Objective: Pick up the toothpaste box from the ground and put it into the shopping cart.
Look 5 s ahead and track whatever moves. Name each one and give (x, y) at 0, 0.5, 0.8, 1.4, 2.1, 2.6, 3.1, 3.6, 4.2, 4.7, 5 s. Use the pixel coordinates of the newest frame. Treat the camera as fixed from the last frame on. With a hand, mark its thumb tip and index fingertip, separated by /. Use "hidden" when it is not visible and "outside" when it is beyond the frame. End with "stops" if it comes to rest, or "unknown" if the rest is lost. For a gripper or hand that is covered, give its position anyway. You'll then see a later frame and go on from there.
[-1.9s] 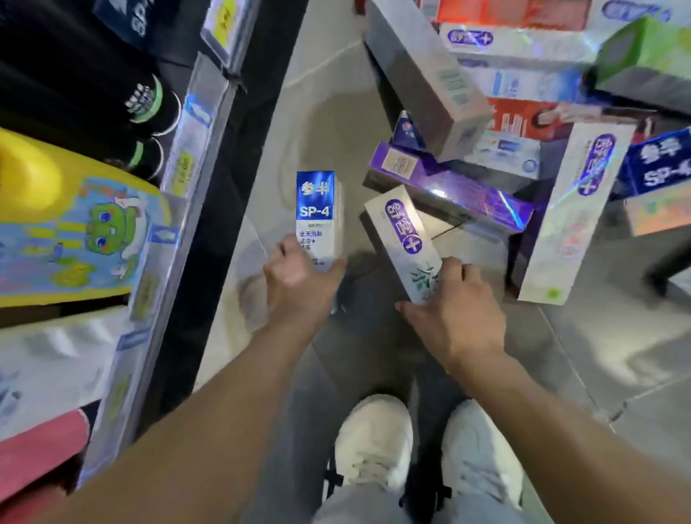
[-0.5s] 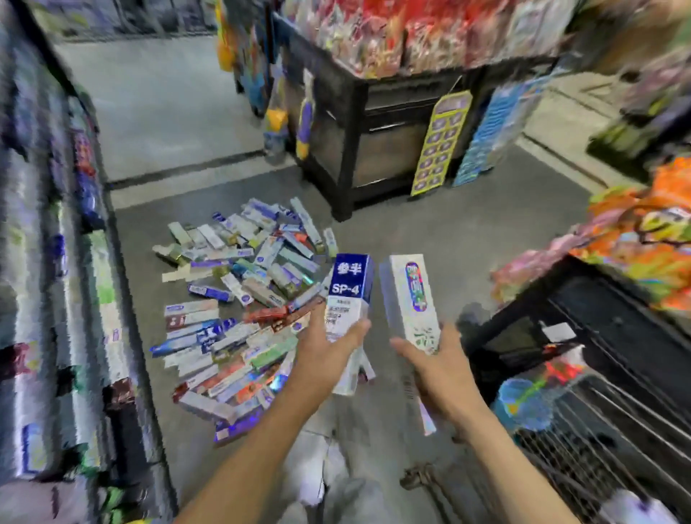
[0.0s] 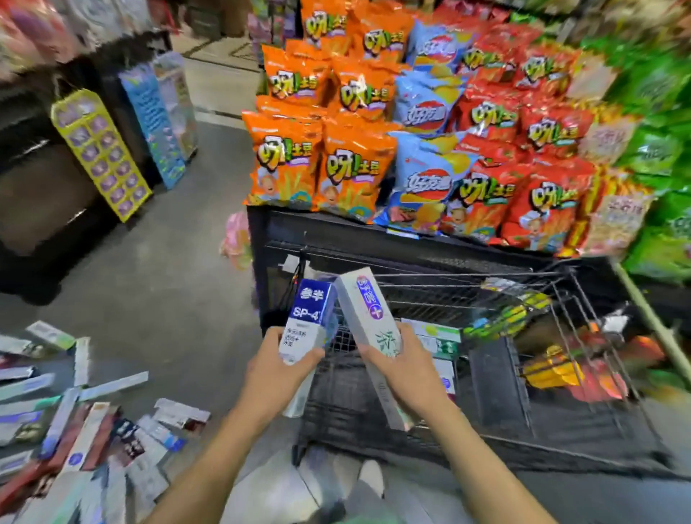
blue and white SP-4 toothpaste box: (307, 330) (409, 306) (389, 324) (382, 364) (432, 381) (424, 378) stops
white tea toothpaste box with purple logo: (374, 324) (471, 313) (434, 341) (421, 355) stops
left hand: (318, 354)/(300, 342) (425, 318)/(407, 317) (398, 337)/(382, 325) (378, 380)/(374, 358) (425, 385)/(430, 364) (431, 380)/(425, 361) (396, 303)/(375, 281) (164, 424)/(116, 416) outside outside outside
right hand: (362, 347)/(380, 329) (470, 341)/(476, 327) (441, 363)/(440, 340) (429, 376)/(427, 354) (454, 343)/(454, 336) (453, 355)/(454, 348) (432, 305)/(428, 297) (254, 365)/(259, 328) (18, 517)/(34, 469) (73, 489)/(81, 464) (136, 488)/(147, 468)

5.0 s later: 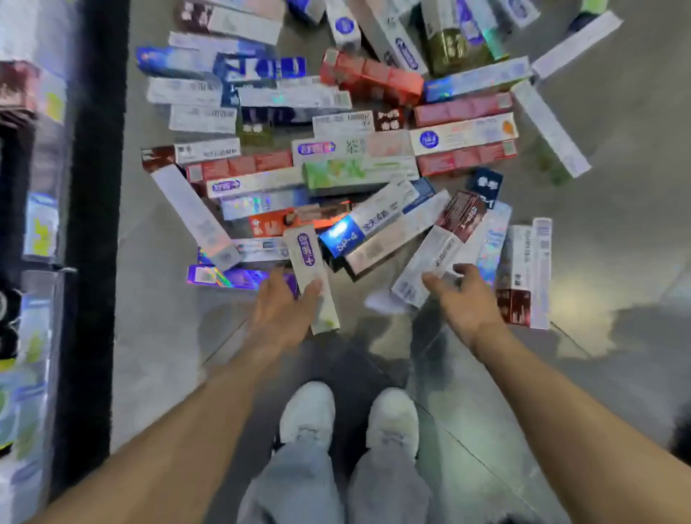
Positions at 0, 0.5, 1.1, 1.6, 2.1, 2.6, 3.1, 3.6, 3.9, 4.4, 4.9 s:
white toothpaste box with purple logo and green dot: (312, 278) (312, 270) (447, 103) hidden hidden hidden hidden hidden hidden hidden hidden
red-brown and white SP-1 toothpaste box: (441, 248) (443, 242) outside hidden hidden hidden hidden hidden hidden hidden hidden
left hand: (321, 280)/(301, 279) (329, 269)/(301, 265) (504, 39)/(412, 48) unknown
right hand: (428, 276)/(454, 272) (402, 265)/(428, 266) outside unknown

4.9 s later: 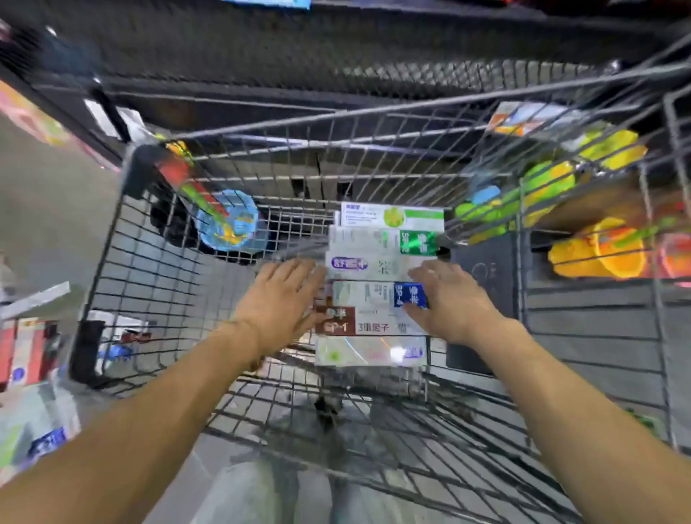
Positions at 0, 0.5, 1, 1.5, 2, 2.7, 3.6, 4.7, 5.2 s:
dark red and white SP-4 toothpaste box: (117, 332) (117, 332) (117, 332) (117, 332) (117, 332) (117, 332) (116, 344) outside outside
white toothpaste box with dark blue graphics: (117, 320) (117, 320) (117, 320) (117, 320) (117, 320) (115, 320) (133, 319) outside outside
left hand: (325, 307)/(322, 260) outside outside outside (25, 380)/(29, 370) (97, 357)/(89, 350) (113, 339)/(98, 343) outside outside
right hand: (403, 300)/(410, 267) outside/(92, 188) outside outside (62, 345)/(72, 322) (119, 331)/(129, 319) (132, 331)/(141, 318) outside outside

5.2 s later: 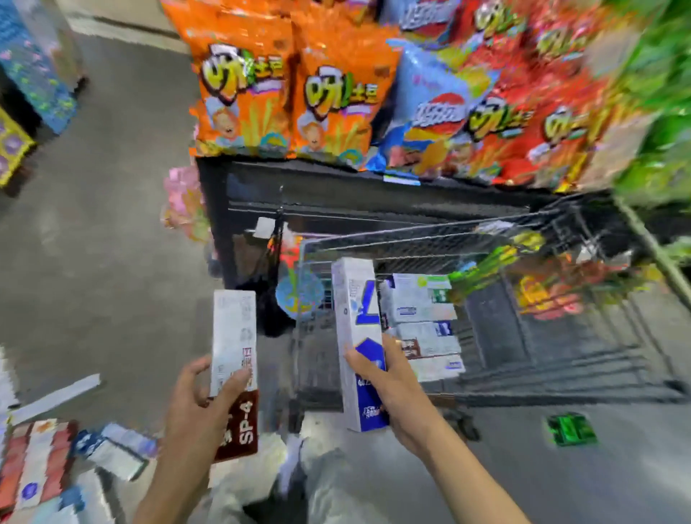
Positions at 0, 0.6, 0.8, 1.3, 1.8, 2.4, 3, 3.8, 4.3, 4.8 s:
dark red and white SP-4 toothpaste box: (234, 373) (462, 311) (443, 303) (392, 319) (411, 328) (417, 331) (416, 339) (445, 385) (448, 404) (447, 401)
white toothpaste box with dark blue graphics: (361, 344) (561, 317) (498, 320) (425, 390) (428, 389) (427, 393) (427, 401) hidden hidden hidden
left hand: (245, 373)/(226, 361) (470, 316)/(444, 305) (451, 314)/(425, 303) (393, 341)/(377, 323) (409, 348)/(396, 326) (412, 352)/(403, 331) (411, 360)/(400, 339) (441, 393)/(439, 371) (447, 402)/(440, 390) (438, 399)/(427, 396)
right hand: (344, 356)/(351, 339) (553, 333)/(552, 317) (514, 342)/(506, 320) (455, 399)/(440, 384) (455, 394)/(446, 376) (456, 396)/(448, 389) (447, 400)/(436, 395) (481, 341)/(476, 336) (474, 355)/(467, 348) (453, 373)/(439, 352)

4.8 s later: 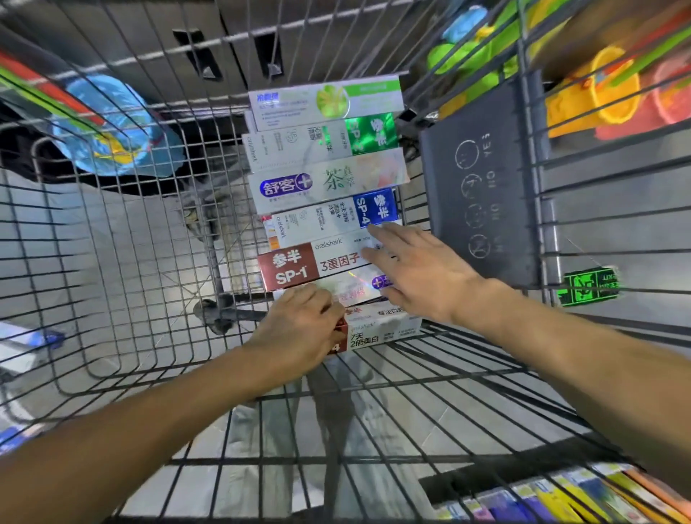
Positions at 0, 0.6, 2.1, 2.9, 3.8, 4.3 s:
dark red and white SP-4 toothpaste box: (365, 327) (358, 328) (350, 325) stops
slim light blue toothpaste box: (4, 338) (4, 338) (4, 338) (4, 338) (4, 338) (25, 331)
left hand: (341, 333)/(330, 319) (315, 325)/(314, 316) unknown
right hand: (379, 285)/(361, 241) (337, 290)/(330, 220) unknown

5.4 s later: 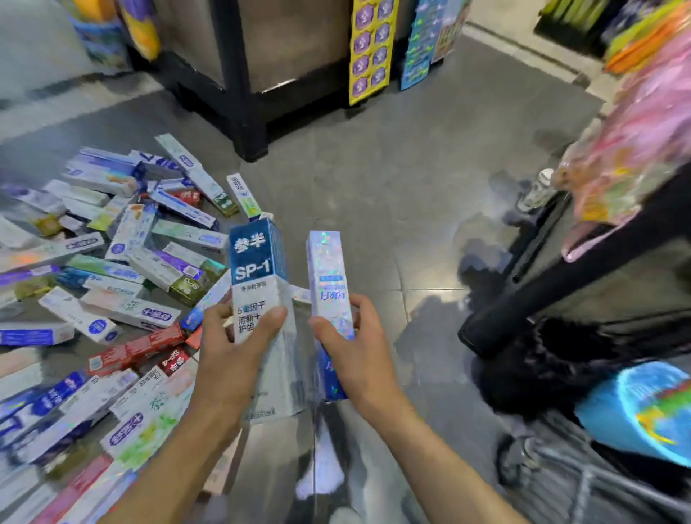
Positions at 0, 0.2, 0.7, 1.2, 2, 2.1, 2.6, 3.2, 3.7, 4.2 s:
teal and white SP-1 toothpaste box: (265, 319) (292, 104) hidden hidden hidden hidden outside outside outside outside
slim light blue toothpaste box: (331, 313) (435, 162) hidden hidden hidden hidden outside outside outside outside
left hand: (282, 308)/(254, 304) (341, 140)/(280, 128) unknown
right hand: (308, 318)/(326, 301) (387, 179)/(436, 136) unknown

